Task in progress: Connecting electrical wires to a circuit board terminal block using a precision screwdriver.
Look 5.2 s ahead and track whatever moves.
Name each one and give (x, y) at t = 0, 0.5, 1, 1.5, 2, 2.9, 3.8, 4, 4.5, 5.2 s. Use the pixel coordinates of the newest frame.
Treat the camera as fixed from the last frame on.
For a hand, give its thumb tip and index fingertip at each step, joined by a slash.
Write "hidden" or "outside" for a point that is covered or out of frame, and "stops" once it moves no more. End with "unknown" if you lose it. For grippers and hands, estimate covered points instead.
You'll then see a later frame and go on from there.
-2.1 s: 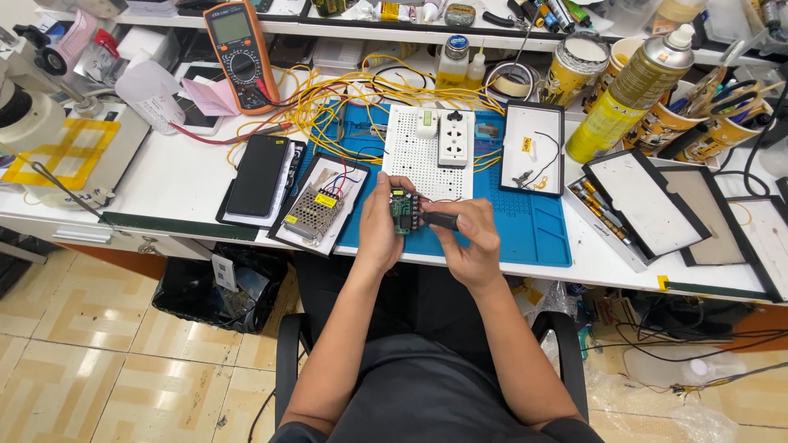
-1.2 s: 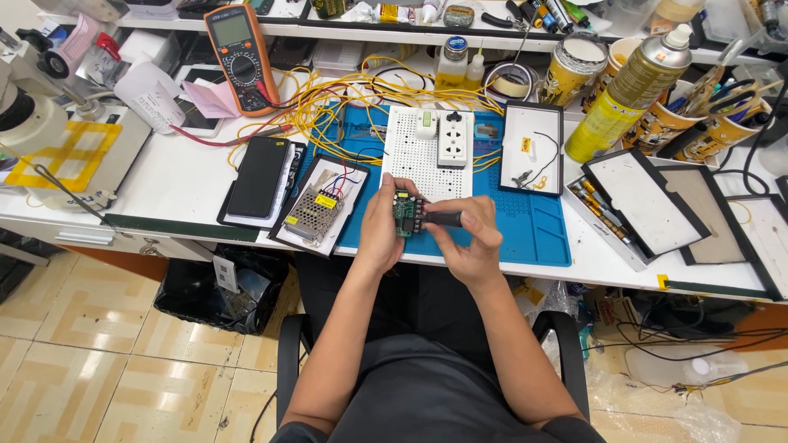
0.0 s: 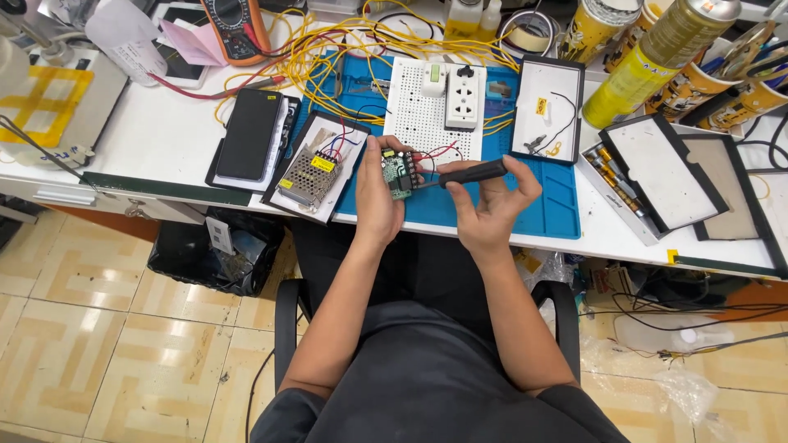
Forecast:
black-handled screwdriver: (465, 175) (447, 191) (443, 181) (446, 187) stops
right hand: (451, 180)/(502, 158) (429, 191)/(474, 188) (433, 182)/(463, 177) (435, 187)/(463, 183) (438, 182)/(466, 177) (443, 183)/(469, 177) (444, 186)/(468, 172) (449, 185)/(479, 161) (438, 190)/(476, 162) (439, 186)/(467, 168)

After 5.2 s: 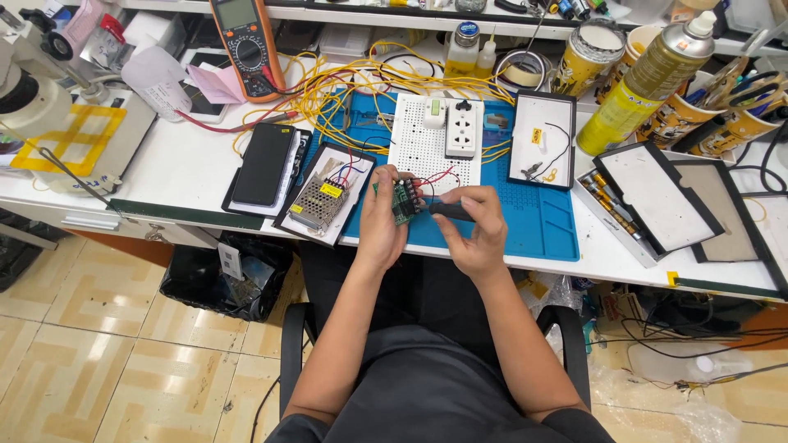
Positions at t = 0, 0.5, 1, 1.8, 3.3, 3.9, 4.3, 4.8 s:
black-handled screwdriver: (448, 210) (454, 203) (451, 205) (447, 209) (474, 201) (571, 215) (549, 204) (549, 204)
left hand: (379, 171)/(395, 179) (380, 171)/(394, 179) (379, 171)/(394, 178) (378, 171)/(393, 179) (387, 170)/(394, 173) (412, 189)/(397, 169) (405, 179)/(390, 164) (407, 180)/(398, 166)
right hand: (439, 210)/(463, 193) (445, 208)/(477, 182) (441, 209)/(471, 192) (434, 215)/(464, 197) (460, 205)/(528, 170) (564, 218)/(562, 199) (549, 190)/(550, 180) (569, 130)/(567, 119)

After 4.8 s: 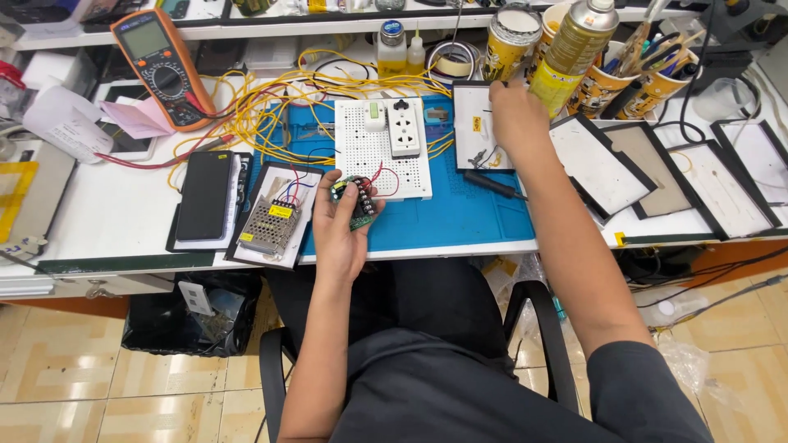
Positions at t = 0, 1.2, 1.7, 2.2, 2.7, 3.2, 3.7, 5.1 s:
short thin black wire: (496, 146) (388, 224) (400, 221) (407, 219) (411, 215) (413, 213) (412, 212) (401, 217)
left hand: (352, 188)/(341, 175) (355, 195)/(340, 173) (363, 203)/(349, 177) (366, 203)/(349, 178) (369, 202)/(348, 177) (370, 199)/(349, 177) (370, 198)/(345, 173) (362, 197)/(337, 170)
right hand: (502, 114)/(499, 103) (391, 203)/(392, 197) (389, 207)/(391, 207) (391, 210)/(392, 208) (392, 208)/(393, 206) (394, 208)/(394, 207) (394, 208)/(393, 203) (391, 200)/(391, 200)

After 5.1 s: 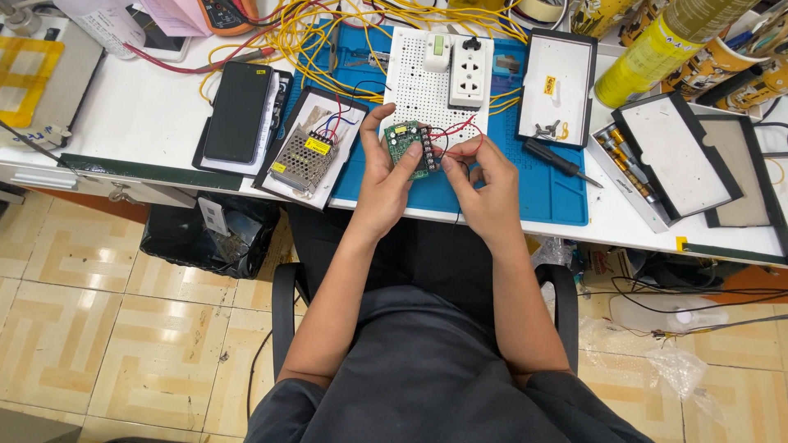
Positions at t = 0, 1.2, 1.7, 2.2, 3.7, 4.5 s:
green circuit board with red wires: (410, 149) (407, 139) (397, 140) (399, 140) (401, 142) (400, 146)
black-handled screwdriver: (561, 164) (561, 164) (554, 153) (545, 136) (464, 152) (450, 165)
short thin black wire: (469, 178) (460, 174) (452, 168) (452, 172) (453, 179) (448, 185)
left hand: (414, 145)/(390, 108) (421, 138)/(410, 100) (403, 129)/(399, 105) (411, 138)/(400, 104) (417, 139)/(407, 103) (383, 125)/(401, 103)
right hand: (446, 155)/(446, 155) (506, 137)/(496, 131) (541, 155)/(547, 135) (564, 138)/(590, 116) (478, 155)/(505, 145) (459, 186)/(473, 166)

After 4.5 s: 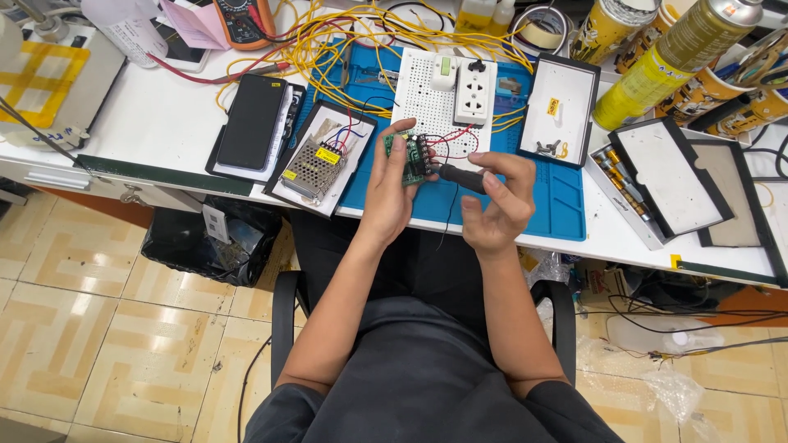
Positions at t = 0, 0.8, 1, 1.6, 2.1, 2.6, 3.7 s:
right hand: (467, 197)/(482, 178) (469, 188)/(478, 177) (471, 178)/(477, 173) (464, 179)/(479, 174) (457, 178)/(480, 173) stops

